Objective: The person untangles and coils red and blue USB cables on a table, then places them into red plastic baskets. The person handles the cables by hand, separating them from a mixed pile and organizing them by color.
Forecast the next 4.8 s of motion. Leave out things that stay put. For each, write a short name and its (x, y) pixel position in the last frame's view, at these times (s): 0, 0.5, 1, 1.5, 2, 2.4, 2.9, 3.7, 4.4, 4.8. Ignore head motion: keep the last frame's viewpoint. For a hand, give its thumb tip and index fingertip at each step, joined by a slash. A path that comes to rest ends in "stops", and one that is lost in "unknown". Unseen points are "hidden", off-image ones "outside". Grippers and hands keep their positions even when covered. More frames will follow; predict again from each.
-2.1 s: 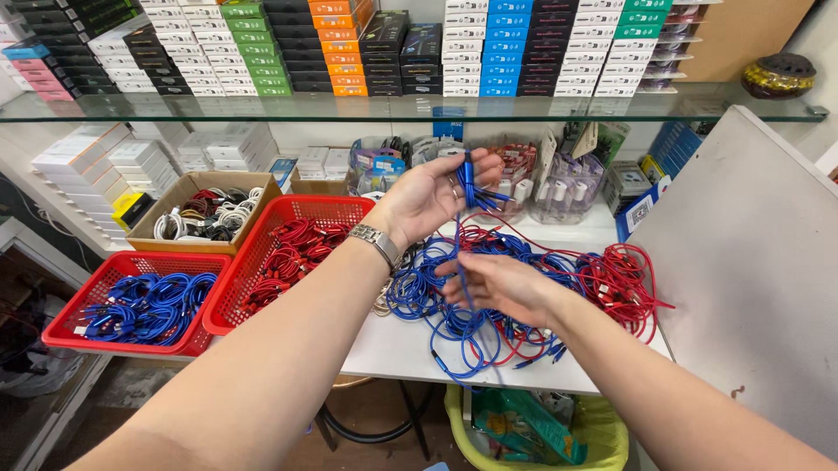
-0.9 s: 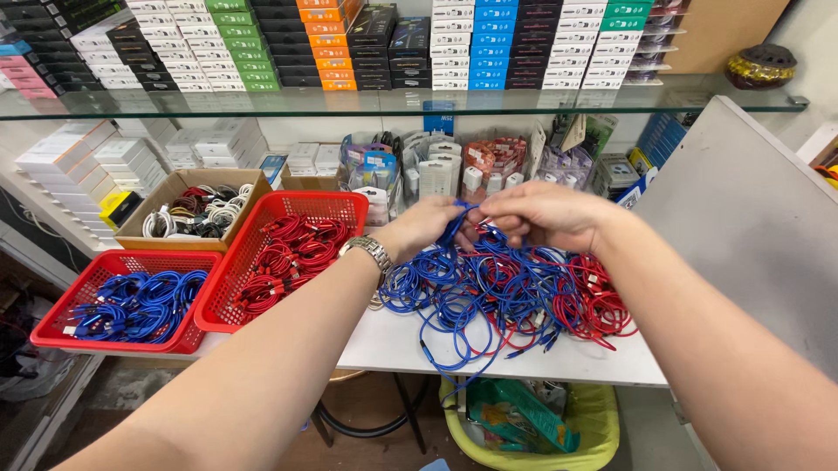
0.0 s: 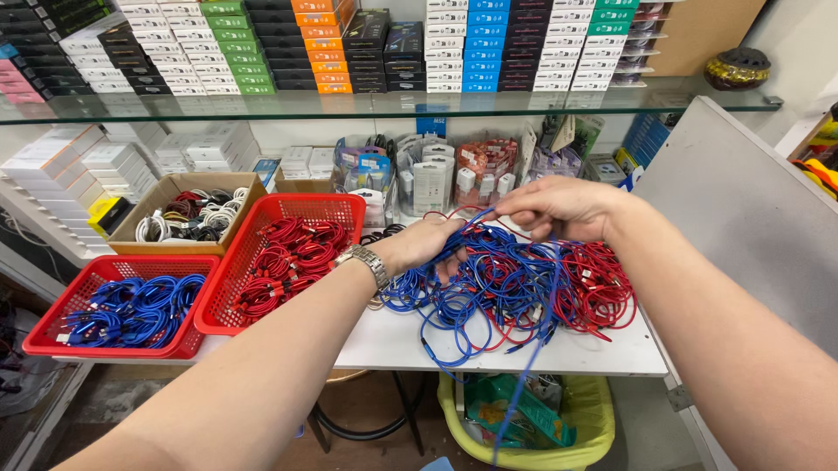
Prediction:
blue USB cable: (458, 235) (447, 184) (449, 243) (444, 172) (460, 216) (490, 211) (491, 203) (515, 206) (461, 211) (348, 229)
left hand: (460, 219)/(461, 255) (444, 152)/(465, 162) (464, 227)/(462, 254) (454, 169)/(462, 181) (460, 182)/(468, 210) (478, 203)/(481, 212) (477, 197)/(482, 200) (496, 203)/(502, 204) (444, 208)/(437, 205) (335, 223)/(335, 224)
right hand: (502, 207)/(501, 215) (459, 251)/(445, 263) (502, 223)/(495, 234) (440, 259)/(434, 264) (486, 200)/(473, 205) (503, 200)/(493, 200) (526, 206)/(524, 196) (530, 197)/(506, 202) (475, 208)/(462, 198) (370, 220)/(359, 213)

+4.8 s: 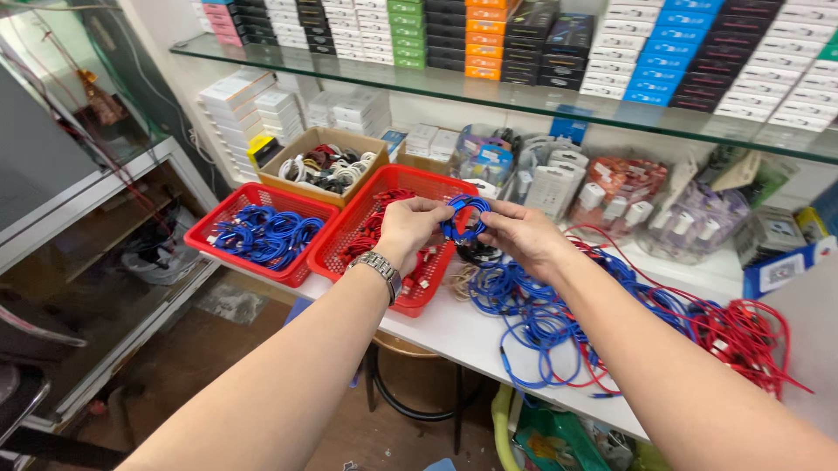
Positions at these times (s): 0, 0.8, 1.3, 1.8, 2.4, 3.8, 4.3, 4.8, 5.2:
blue USB cable: (465, 218) (249, 211) (262, 233) (260, 237) (276, 233) hidden hidden hidden hidden
red USB cable: hidden hidden hidden hidden hidden (747, 288) (756, 243) (708, 241) (690, 258)
left hand: (451, 209)/(449, 210) (257, 211)/(259, 205) (280, 248)/(275, 241) (274, 240)/(265, 236) (384, 193)/(382, 193) (729, 305)/(728, 287) (705, 259)/(695, 230) (598, 222)/(608, 222) (575, 257)/(560, 229)
right hand: (485, 216)/(475, 206) (291, 213)/(293, 212) (296, 238)/(300, 232) (292, 222)/(294, 218) (384, 195)/(387, 194) (802, 220)/(788, 229) outside/(828, 176) outside outside

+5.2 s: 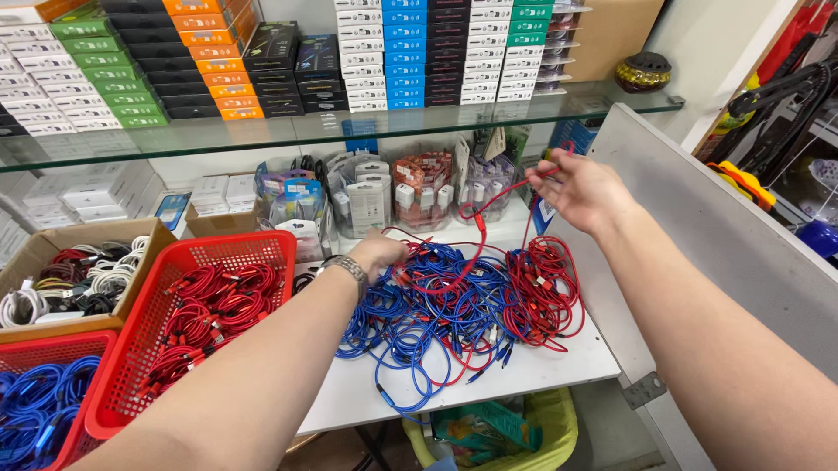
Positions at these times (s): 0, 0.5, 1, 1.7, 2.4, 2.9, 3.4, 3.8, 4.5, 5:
red USB cable: (479, 226) (467, 235) (433, 204) (421, 224) (404, 211) (454, 232) (408, 205) (464, 247) (448, 207) (466, 249)
left hand: (400, 260)/(379, 238) (472, 220)/(459, 215) (417, 205)/(428, 202) (431, 192)/(438, 211) (432, 217)/(445, 222) (481, 252)/(464, 257) (371, 210)/(370, 219) (486, 228)/(468, 248) (445, 188)/(449, 201) (480, 233)/(486, 252)
right hand: (563, 153)/(555, 156) (567, 142)/(556, 140) (572, 166)/(564, 164) (486, 192)/(469, 200) (518, 200)/(510, 217) (500, 192)/(490, 206) (554, 222)/(550, 234) (479, 253)/(483, 264) (541, 345)/(551, 355) (538, 308)/(538, 281)

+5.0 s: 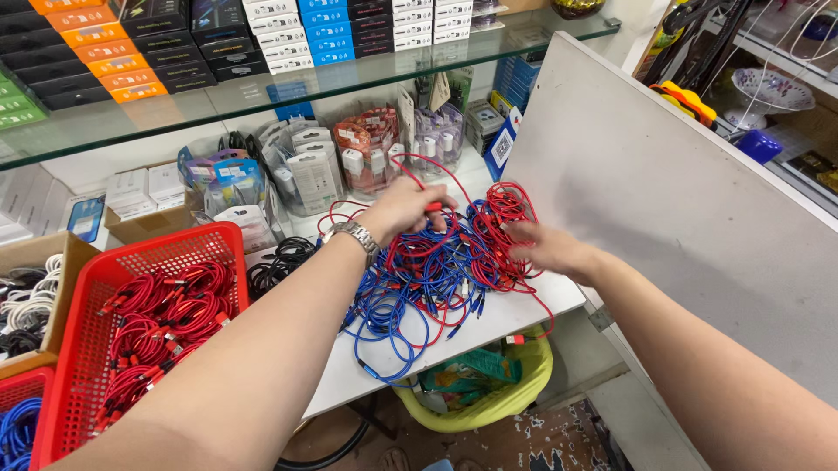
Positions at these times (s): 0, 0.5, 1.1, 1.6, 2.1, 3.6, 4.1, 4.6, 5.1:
red USB cable: (433, 207) (448, 247) (380, 205) (406, 182) (474, 149) (398, 190) (431, 160) (436, 206) (429, 184)
left hand: (445, 188)/(454, 207) (478, 234)/(476, 266) (394, 175)/(403, 197) (424, 144)/(428, 166) (398, 172)/(405, 189) (405, 150)/(423, 166) (414, 117)/(446, 127) (439, 171)/(457, 200) (431, 130)/(451, 149)
right hand: (513, 255)/(509, 229) (463, 201)/(446, 172) (521, 192)/(518, 186) (440, 170)/(419, 185) (548, 136)/(544, 146) (434, 206)/(421, 224) (474, 193)/(463, 202) (500, 146)/(493, 159) (451, 221)/(434, 236)

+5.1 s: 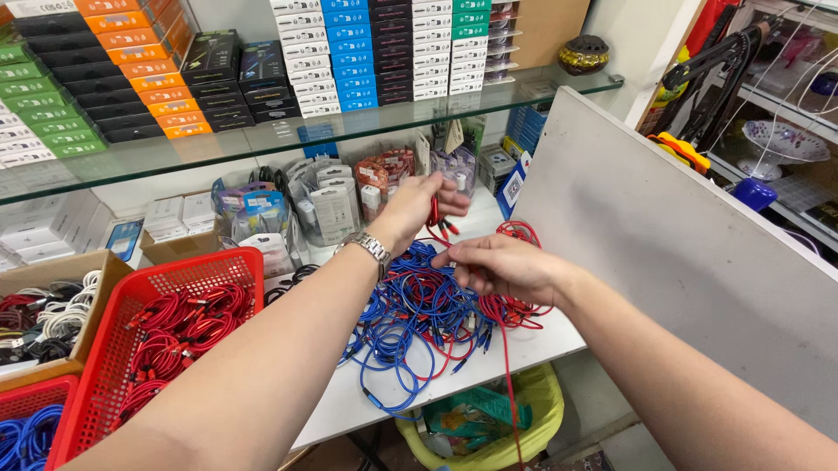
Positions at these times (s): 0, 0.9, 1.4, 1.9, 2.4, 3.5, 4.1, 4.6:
red USB cable: (437, 218) (445, 198) (464, 197) (461, 235) (455, 243) (481, 204) (492, 209) (453, 240)
left hand: (441, 171)/(459, 188) (463, 189)/(463, 204) (447, 160)/(446, 179) (471, 216)/(467, 230) (466, 181)/(465, 228) (472, 198)/(474, 210) (483, 203)/(493, 209) (443, 232)/(430, 233)
right hand: (457, 253)/(441, 266) (452, 265)/(442, 271) (505, 202)/(492, 207) (471, 246)/(473, 254) (470, 230)/(462, 213) (508, 208)/(503, 203) (526, 204)/(497, 214) (471, 229)/(456, 216)

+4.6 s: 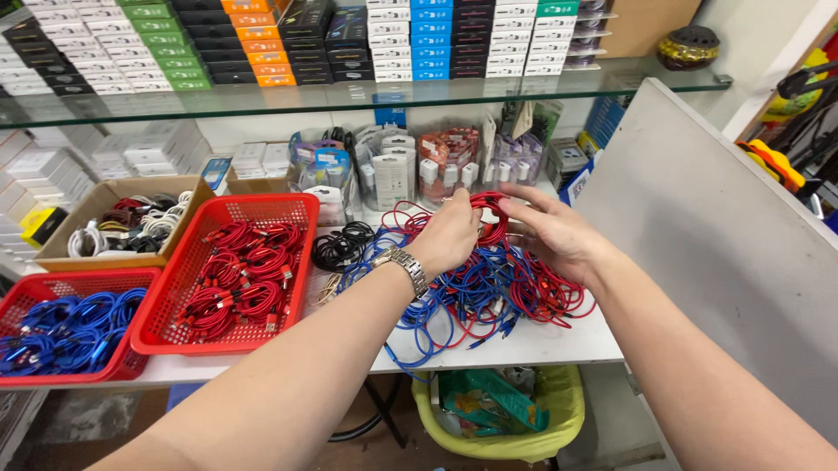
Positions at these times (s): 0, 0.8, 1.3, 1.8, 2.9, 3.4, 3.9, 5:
red USB cable: (487, 218) (291, 259) (229, 300) (248, 302) (227, 324) (227, 324) hidden hidden
red USB cable: hidden hidden hidden hidden hidden hidden (433, 224) (441, 190)
left hand: (479, 210)/(467, 210) (272, 257)/(282, 246) (211, 300)/(203, 295) (228, 294)/(225, 283) (491, 239)/(487, 241) (484, 249)/(482, 250) (417, 237)/(416, 234) (425, 190)/(421, 182)
right hand: (504, 208)/(494, 195) (299, 256)/(299, 249) (234, 301)/(246, 290) (256, 292)/(263, 277) (519, 256)/(519, 258) (502, 263)/(494, 252) (458, 242)/(458, 231) (474, 177)/(474, 187)

